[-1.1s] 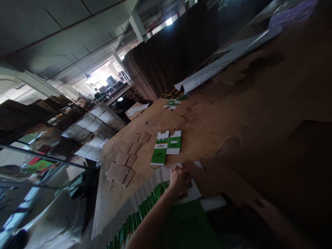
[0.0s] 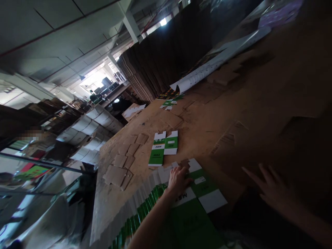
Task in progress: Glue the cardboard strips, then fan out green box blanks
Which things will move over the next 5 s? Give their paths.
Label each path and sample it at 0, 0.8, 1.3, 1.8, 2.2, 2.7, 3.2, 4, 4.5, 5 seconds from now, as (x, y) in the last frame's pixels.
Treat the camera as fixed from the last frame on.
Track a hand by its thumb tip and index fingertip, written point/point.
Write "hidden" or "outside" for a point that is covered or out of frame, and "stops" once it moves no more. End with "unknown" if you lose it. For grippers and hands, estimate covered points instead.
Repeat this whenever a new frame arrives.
green and white box blank: hidden (194, 206) (191, 206) (192, 208) (194, 204) (186, 211) hidden hidden hidden hidden
green and white box blank: hidden hidden hidden hidden hidden (214, 188) (199, 204) (195, 204) (189, 209) hidden
green and white box blank: hidden hidden hidden hidden hidden hidden hidden hidden (215, 188) (202, 202)
left hand: (192, 179)/(189, 173) (193, 176)/(192, 173) (185, 170)/(186, 172) (193, 180)/(189, 175) (192, 179)/(189, 174) (176, 159)/(176, 157) (189, 171)/(189, 176) (194, 178)/(191, 169) (180, 158)/(175, 151) (190, 172)/(191, 174)
right hand: (254, 187)/(241, 170) (218, 201)/(226, 219) (214, 205)/(206, 196) (214, 207)/(206, 197) (250, 187)/(241, 170) (221, 176)/(213, 167) unknown

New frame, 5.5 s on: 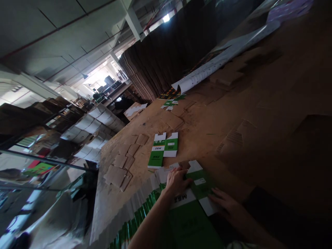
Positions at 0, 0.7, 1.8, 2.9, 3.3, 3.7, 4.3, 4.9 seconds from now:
green and white box blank: hidden hidden (200, 206) (198, 205) (178, 218) hidden hidden hidden
green and white box blank: hidden hidden hidden hidden (206, 201) (203, 201) (199, 205) (194, 208)
left hand: (192, 178)/(190, 175) (193, 177)/(190, 174) (192, 172)/(194, 174) (194, 174)/(192, 173) (189, 162)/(182, 151) (192, 170)/(193, 173) (197, 176)/(193, 170) (188, 161)/(190, 164)
right hand: (215, 207)/(207, 195) (254, 183)/(239, 168) (231, 195)/(236, 211) unknown

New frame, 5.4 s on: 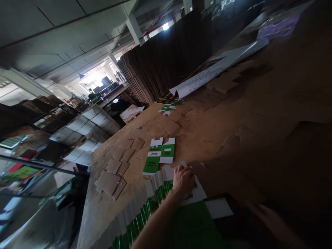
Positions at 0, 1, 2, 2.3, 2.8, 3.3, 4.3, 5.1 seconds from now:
green and white box blank: hidden hidden (205, 205) (199, 208) (198, 209) (200, 208) hidden hidden
green and white box blank: hidden hidden hidden hidden hidden hidden (210, 201) (203, 205)
left hand: (194, 176)/(195, 177) (196, 181)/(191, 171) (193, 174)/(195, 175) (190, 168)/(191, 171) (199, 180)/(195, 172) (198, 180)/(194, 174) (193, 170)/(194, 173) (197, 177)/(193, 167)

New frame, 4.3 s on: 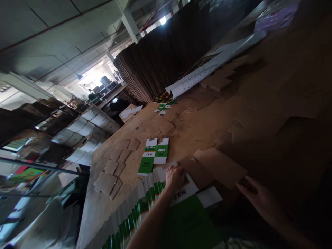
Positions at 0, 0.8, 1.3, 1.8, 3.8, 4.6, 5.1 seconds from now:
green and white box blank: (197, 202) (191, 206) (189, 212) hidden hidden hidden hidden
green and white box blank: hidden hidden (219, 185) (198, 203) hidden hidden hidden
green and white box blank: hidden hidden hidden hidden (200, 201) (194, 203) (190, 211)
left hand: (185, 171)/(186, 174) (189, 177)/(186, 168) (178, 161)/(178, 158) (186, 170)/(188, 171) (188, 169)/(189, 171) (191, 175)/(189, 165) (180, 159)/(181, 158)
right hand: (236, 185)/(234, 184) (236, 193)/(222, 180) (224, 170)/(216, 163) unknown

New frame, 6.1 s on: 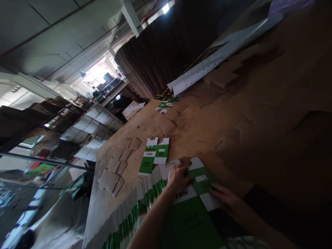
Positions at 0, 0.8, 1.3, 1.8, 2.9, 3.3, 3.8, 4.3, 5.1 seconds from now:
green and white box blank: hidden (235, 179) (201, 202) (195, 202) (194, 202) hidden hidden hidden hidden
green and white box blank: hidden hidden hidden hidden (234, 173) (203, 200) (197, 199) (198, 201) hidden
left hand: (191, 176)/(190, 170) (191, 170)/(191, 171) (195, 169)/(195, 167) unknown
right hand: (217, 202)/(206, 191) (243, 173)/(232, 161) (217, 195)/(218, 206) (217, 201)/(209, 191) (242, 167)/(231, 157) (215, 196)/(213, 200) (223, 195)/(215, 187) (246, 191)/(229, 176) (212, 189)/(204, 185)

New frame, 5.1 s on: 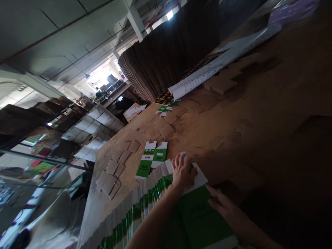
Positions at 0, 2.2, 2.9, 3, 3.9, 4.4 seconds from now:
left hand: (192, 168)/(189, 158) (192, 170)/(192, 172) (194, 176)/(191, 166) (195, 175)/(191, 163) (194, 165)/(194, 156) (192, 165)/(193, 167)
right hand: (207, 196)/(200, 191) (237, 187)/(242, 202) (221, 202)/(211, 187) (237, 196)/(225, 177) (218, 190)/(213, 193) (234, 185)/(229, 185)

